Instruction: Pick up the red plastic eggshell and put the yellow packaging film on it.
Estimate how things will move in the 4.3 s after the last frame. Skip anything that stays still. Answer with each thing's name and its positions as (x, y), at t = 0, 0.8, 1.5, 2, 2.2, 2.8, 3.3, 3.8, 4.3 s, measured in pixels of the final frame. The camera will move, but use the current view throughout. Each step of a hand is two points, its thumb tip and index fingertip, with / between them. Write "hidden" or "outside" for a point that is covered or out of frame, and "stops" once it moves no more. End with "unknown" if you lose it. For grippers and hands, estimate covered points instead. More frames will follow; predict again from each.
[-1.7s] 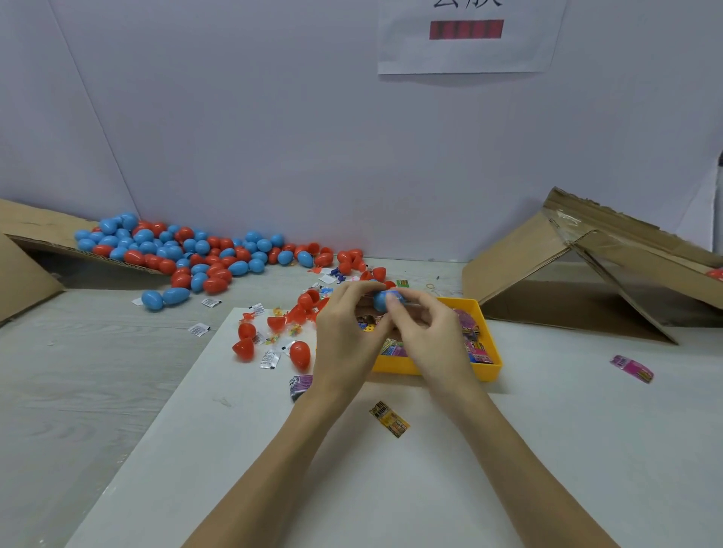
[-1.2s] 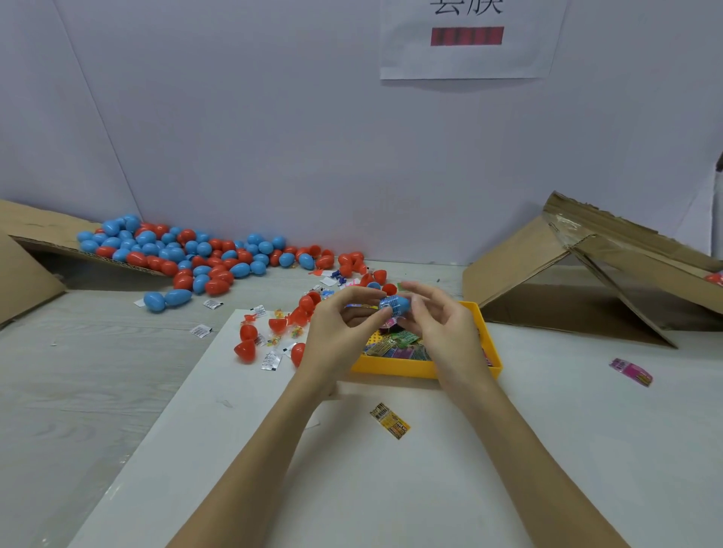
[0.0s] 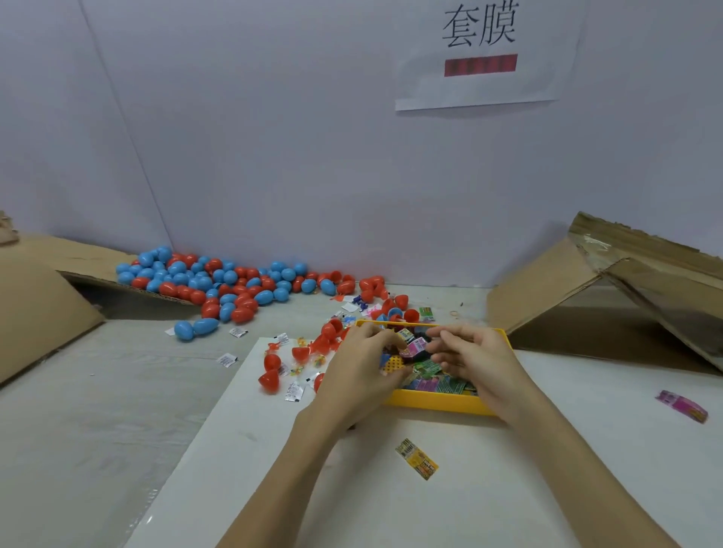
red plastic egg: hidden (303, 304) (415, 353) (417, 345) (416, 345) (384, 327) (389, 325) (420, 351) (411, 333)
yellow packaging film: hidden hidden hidden hidden hidden hidden (411, 348) (423, 333) (431, 334)
left hand: (410, 360)/(406, 341) (312, 306)/(306, 292) (426, 366)/(412, 336) (420, 356)/(418, 325) (422, 354)/(418, 326) (388, 332)/(380, 311) (395, 328)/(387, 314) (422, 347)/(424, 341) (403, 328)/(419, 331)
right hand: (444, 333)/(428, 333) (439, 336)/(424, 338) (425, 340)/(418, 344) (428, 329)/(421, 347) (425, 335)/(422, 339) (401, 368)/(411, 361) (421, 342)/(418, 343) (420, 337)/(420, 331) (434, 334)/(418, 327)

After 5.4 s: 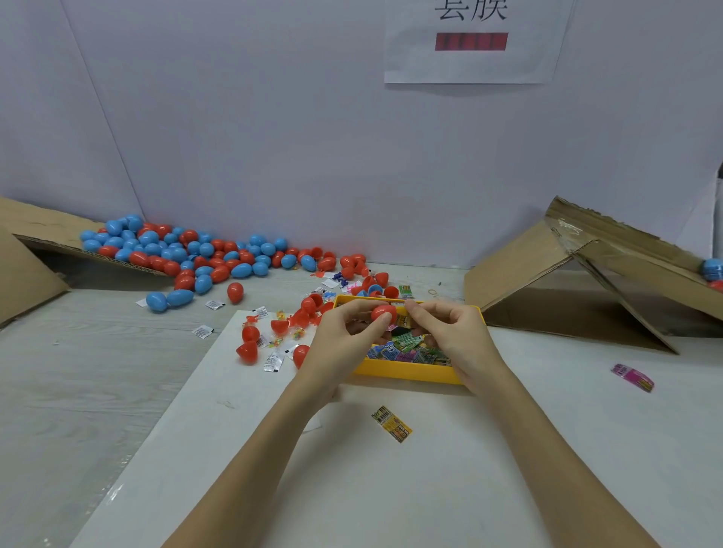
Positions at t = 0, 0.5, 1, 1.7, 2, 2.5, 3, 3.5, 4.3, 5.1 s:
red plastic egg: (384, 314) (386, 315) (383, 312) (387, 293) (388, 297) (388, 304) (384, 301) (379, 302) (387, 311) hidden
yellow packaging film: (401, 310) (399, 311) (394, 308) (401, 303) (394, 303) (388, 305) (387, 301) (386, 305) (389, 307) hidden
left hand: (388, 314)/(390, 303) (393, 324)/(392, 303) (389, 318)/(388, 301) (389, 301)/(390, 272) (381, 298)/(391, 276) (374, 297)/(389, 282) (374, 293)/(380, 282) (377, 294)/(379, 286) (379, 306)/(384, 286) (391, 335)/(388, 316)
right hand: (410, 300)/(403, 312) (405, 311)/(402, 300) (401, 307)/(397, 296) (401, 293)/(385, 296) (394, 294)/(381, 299) (394, 296)/(375, 304) (385, 310)/(379, 299) (383, 312)/(383, 289) (393, 310)/(393, 302) (433, 303)/(418, 308)

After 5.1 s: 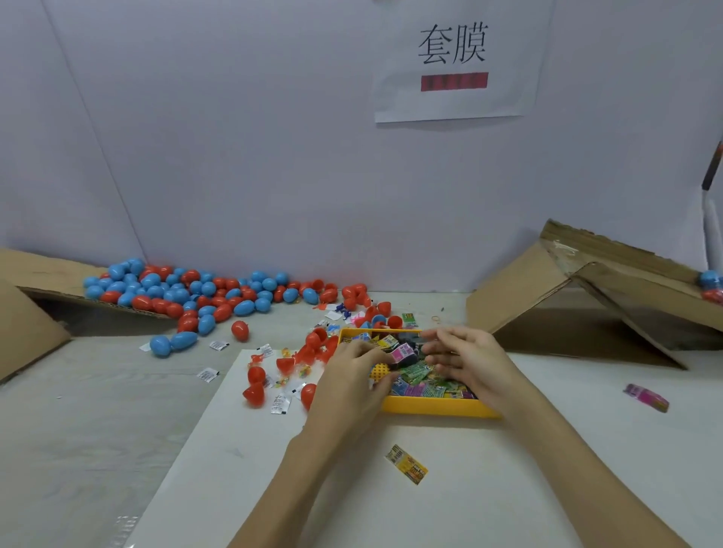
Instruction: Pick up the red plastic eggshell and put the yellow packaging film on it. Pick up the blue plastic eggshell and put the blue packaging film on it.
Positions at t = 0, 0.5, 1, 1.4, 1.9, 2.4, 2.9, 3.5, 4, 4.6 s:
blue plastic egg: (262, 305) (295, 304) (326, 304) (410, 349) (410, 348) (414, 344) (405, 341) (357, 341) stops
left hand: (398, 369)/(394, 349) (279, 308)/(276, 304) (338, 310)/(337, 296) (423, 365)/(416, 334) (415, 358)/(403, 329) (405, 347)/(406, 318) (411, 345)/(405, 315) (367, 343)/(366, 315) stops
right hand: (437, 333)/(422, 338) (436, 333)/(421, 339) (440, 330)/(425, 336) (423, 345)/(405, 329) (414, 340)/(405, 329) (428, 329)/(416, 332) (416, 337)/(409, 326) (392, 376)/(390, 388) stops

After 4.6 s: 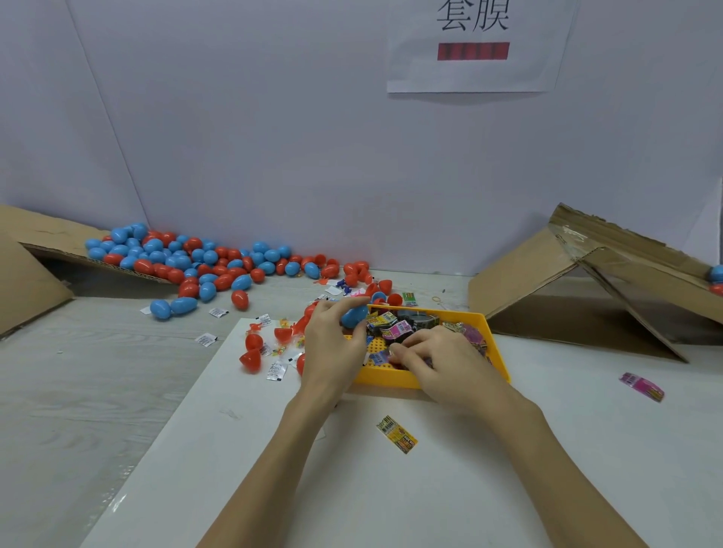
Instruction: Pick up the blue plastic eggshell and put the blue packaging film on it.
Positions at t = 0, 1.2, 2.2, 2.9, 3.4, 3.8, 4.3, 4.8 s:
blue plastic egg: (354, 315) (378, 318) (376, 323) (391, 319) (405, 329) (401, 317) stops
blue packaging film: (381, 358) (414, 325) (406, 329) (430, 323) (423, 320) (414, 313) (412, 307) (408, 303)
left hand: (363, 319)/(366, 291) (383, 321)/(399, 303) (408, 331)/(400, 328) (399, 326)/(402, 299) (410, 330)/(407, 308) (404, 326)/(393, 301) (400, 319)/(394, 298) (398, 318)/(394, 297)
right hand: (392, 345)/(390, 359) (425, 318)/(422, 314) (417, 323)/(412, 316) (434, 313)/(438, 310) (435, 307)/(428, 311) (414, 320)/(421, 306) (416, 314)/(425, 284) (415, 314)/(420, 284)

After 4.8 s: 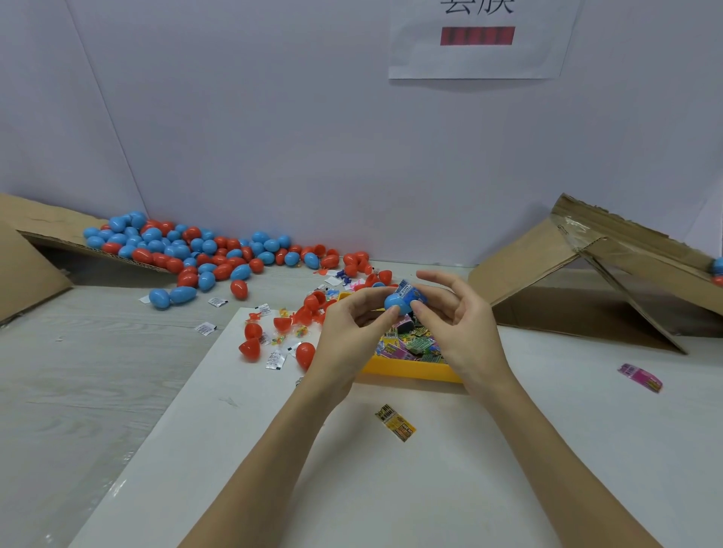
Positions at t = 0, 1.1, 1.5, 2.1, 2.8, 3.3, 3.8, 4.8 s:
blue packaging film: (408, 293) (413, 297) (414, 302) (404, 308) (399, 310) (405, 298) (402, 299) (408, 308)
left hand: (398, 307)/(394, 287) (402, 304)/(396, 270) (406, 306)/(400, 273) (390, 300)/(394, 279) (383, 300)/(394, 288) (394, 303)/(401, 278) (394, 314)/(392, 283) (401, 327)/(401, 292)
right hand: (415, 304)/(420, 274) (426, 288)/(415, 282) (420, 291)/(402, 290) (404, 298)/(381, 310) (399, 299)/(372, 311) (416, 294)/(406, 278) (390, 307)/(400, 286) (395, 311)/(403, 296)

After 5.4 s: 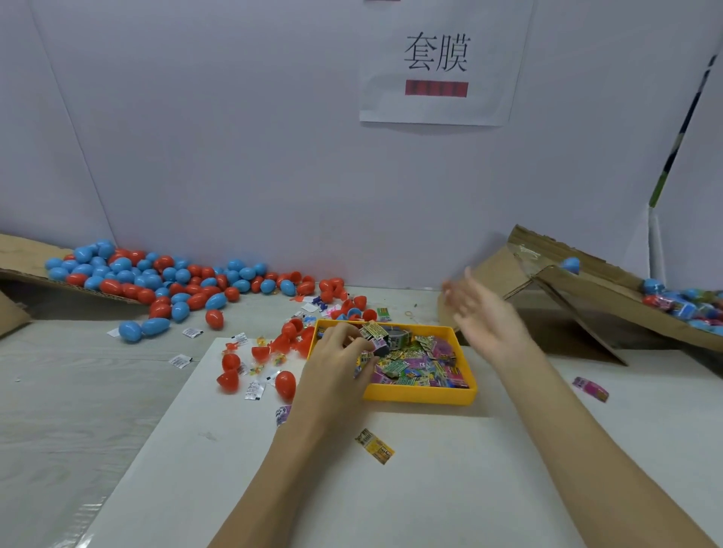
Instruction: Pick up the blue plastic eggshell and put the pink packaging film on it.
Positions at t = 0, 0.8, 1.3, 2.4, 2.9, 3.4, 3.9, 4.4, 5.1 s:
blue plastic egg: (288, 288) (296, 288) (308, 293) (379, 343) (382, 342) (341, 317) (350, 321) (346, 330) (349, 349)
left hand: (374, 357)/(371, 347) (302, 292)/(296, 280) (312, 300)/(306, 292) (376, 346)/(375, 325) (378, 340)/(376, 320) (333, 313)/(337, 304) (344, 318)/(346, 306) (346, 325)/(357, 316) (370, 343)/(367, 341)
right hand: (463, 273)/(451, 276) (402, 329)/(388, 329) (401, 330)/(387, 330) (385, 338)/(380, 331) (390, 329)/(385, 337) (364, 364)/(371, 356) (382, 340)/(375, 341) (390, 334)/(384, 341) (377, 345)/(373, 340)

